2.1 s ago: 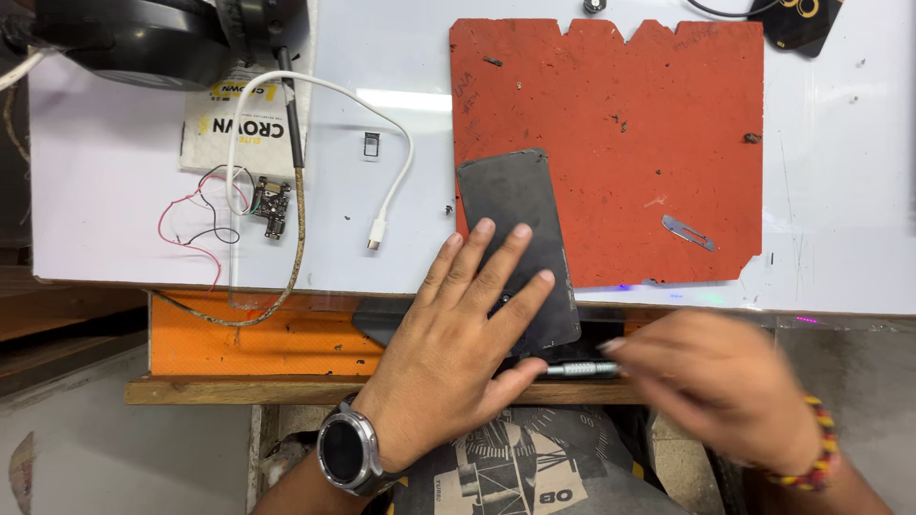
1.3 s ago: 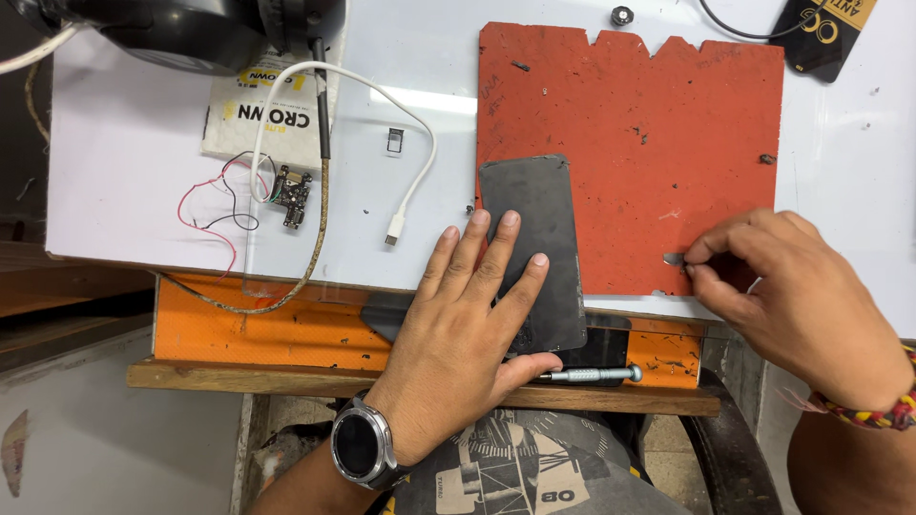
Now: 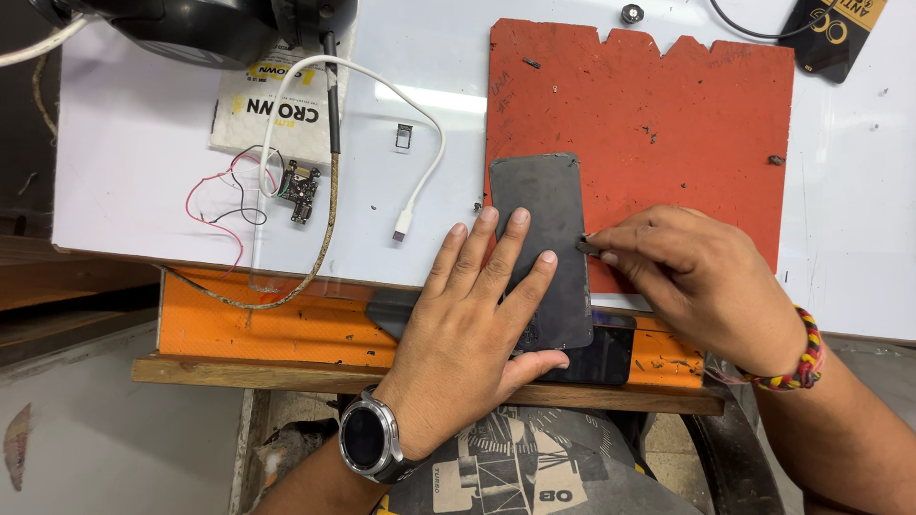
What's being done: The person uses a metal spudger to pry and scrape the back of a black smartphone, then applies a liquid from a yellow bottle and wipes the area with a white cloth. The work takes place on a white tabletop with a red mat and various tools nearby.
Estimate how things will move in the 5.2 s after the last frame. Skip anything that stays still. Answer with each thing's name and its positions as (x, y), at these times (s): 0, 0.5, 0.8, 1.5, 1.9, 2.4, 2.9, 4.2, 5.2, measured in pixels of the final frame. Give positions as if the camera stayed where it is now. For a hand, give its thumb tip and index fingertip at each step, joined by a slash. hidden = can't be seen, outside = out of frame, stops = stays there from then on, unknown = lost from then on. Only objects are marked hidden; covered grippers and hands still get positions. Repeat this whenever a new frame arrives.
thin metal scraper blade: (591, 246) (596, 252) (597, 245) (592, 251) (592, 248) (592, 258) (589, 250) (588, 260) (609, 311)
right hand: (615, 260)/(596, 239) (626, 267)/(604, 250) (620, 253)/(602, 240) (619, 264)/(598, 249) (614, 257)/(599, 244) (619, 266)/(599, 254) (612, 260)/(599, 250) (613, 270)/(597, 260) (624, 320)/(619, 299)

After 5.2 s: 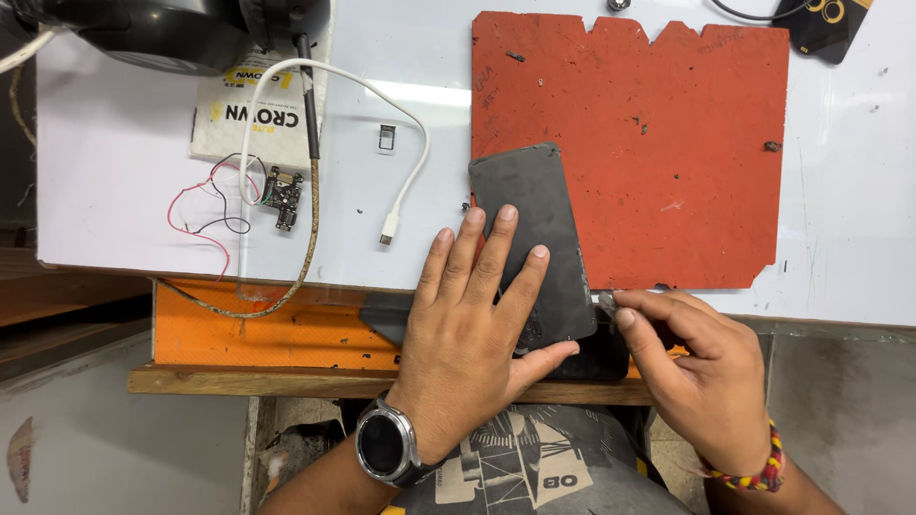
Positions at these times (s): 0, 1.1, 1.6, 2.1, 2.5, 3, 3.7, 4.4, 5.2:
thin metal scraper blade: (608, 305) (601, 302) (596, 299) (603, 300) (598, 300) (609, 289) (663, 236) stops
right hand: (622, 314)/(618, 293) (613, 315)/(610, 292) (605, 317)/(602, 289) (616, 312)/(611, 297) (609, 315)/(605, 293) (626, 298)/(616, 278) (644, 297)/(633, 301) (599, 294)/(616, 297) (620, 301)/(624, 289)

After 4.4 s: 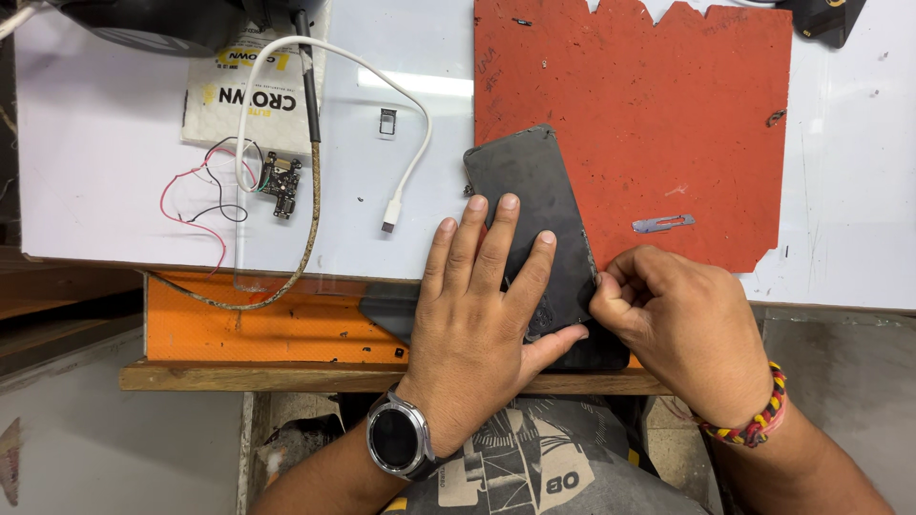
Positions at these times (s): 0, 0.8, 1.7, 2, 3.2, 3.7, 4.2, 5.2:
right hand: (599, 283)/(616, 286) (620, 289)/(624, 277) (611, 286)/(632, 286) (631, 284)/(628, 270) (620, 284)/(627, 261) (626, 289)/(622, 261) (620, 293)/(598, 264) (620, 293)/(615, 272)

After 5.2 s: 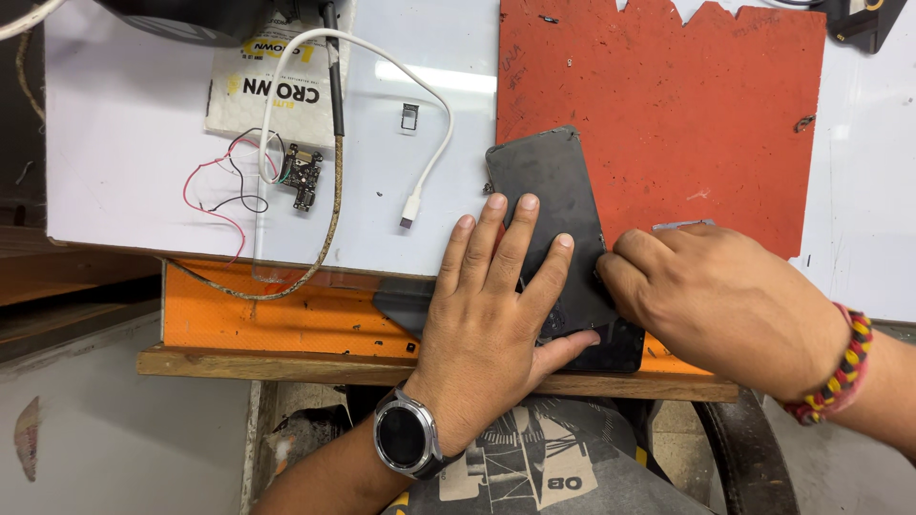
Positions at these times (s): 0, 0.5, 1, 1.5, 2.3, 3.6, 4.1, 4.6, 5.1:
right hand: (633, 296)/(629, 275) (637, 260)/(648, 229) (641, 306)/(613, 271) (620, 288)/(627, 261) (651, 296)/(616, 263) (622, 285)/(612, 247) (623, 282)/(610, 249) (621, 282)/(604, 248) (614, 277)/(608, 251)

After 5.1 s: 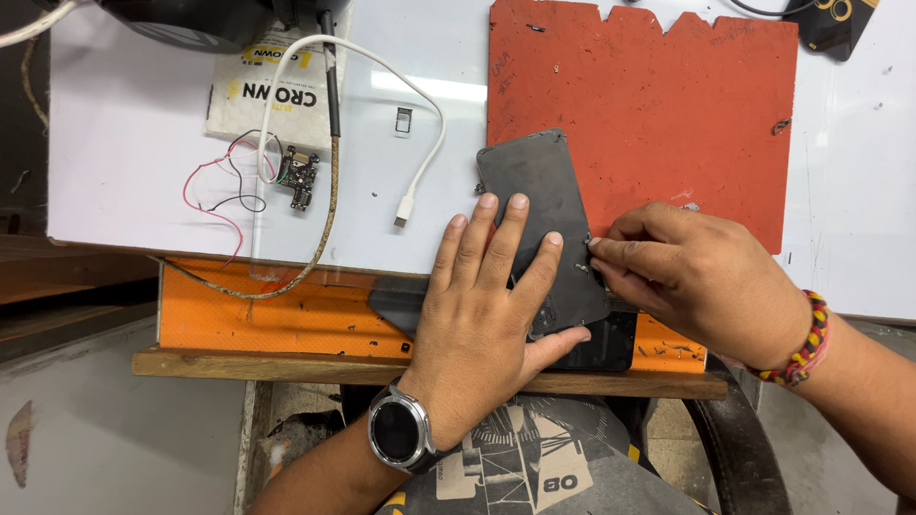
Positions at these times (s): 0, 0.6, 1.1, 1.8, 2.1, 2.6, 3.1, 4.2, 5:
right hand: (605, 278)/(599, 253) (606, 275)/(598, 252) (601, 270)/(602, 251) (605, 275)/(598, 249) (602, 268)/(603, 249) (610, 283)/(600, 255) (604, 273)/(619, 250) (609, 258)/(618, 231) (592, 323)/(579, 279)

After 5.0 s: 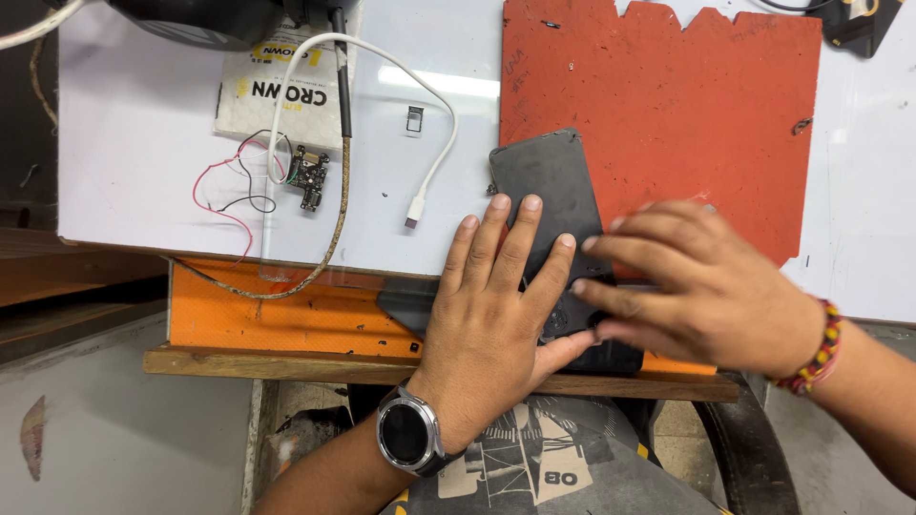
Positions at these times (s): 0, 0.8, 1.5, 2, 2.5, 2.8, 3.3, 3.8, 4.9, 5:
right hand: (602, 324)/(589, 279) (614, 265)/(609, 248) (621, 263)/(613, 246) (613, 266)/(607, 243) (614, 265)/(605, 242) (624, 261)/(618, 253) (671, 245)/(684, 262) (674, 230)/(679, 226) (710, 337)/(653, 289) (755, 340)/(668, 310)

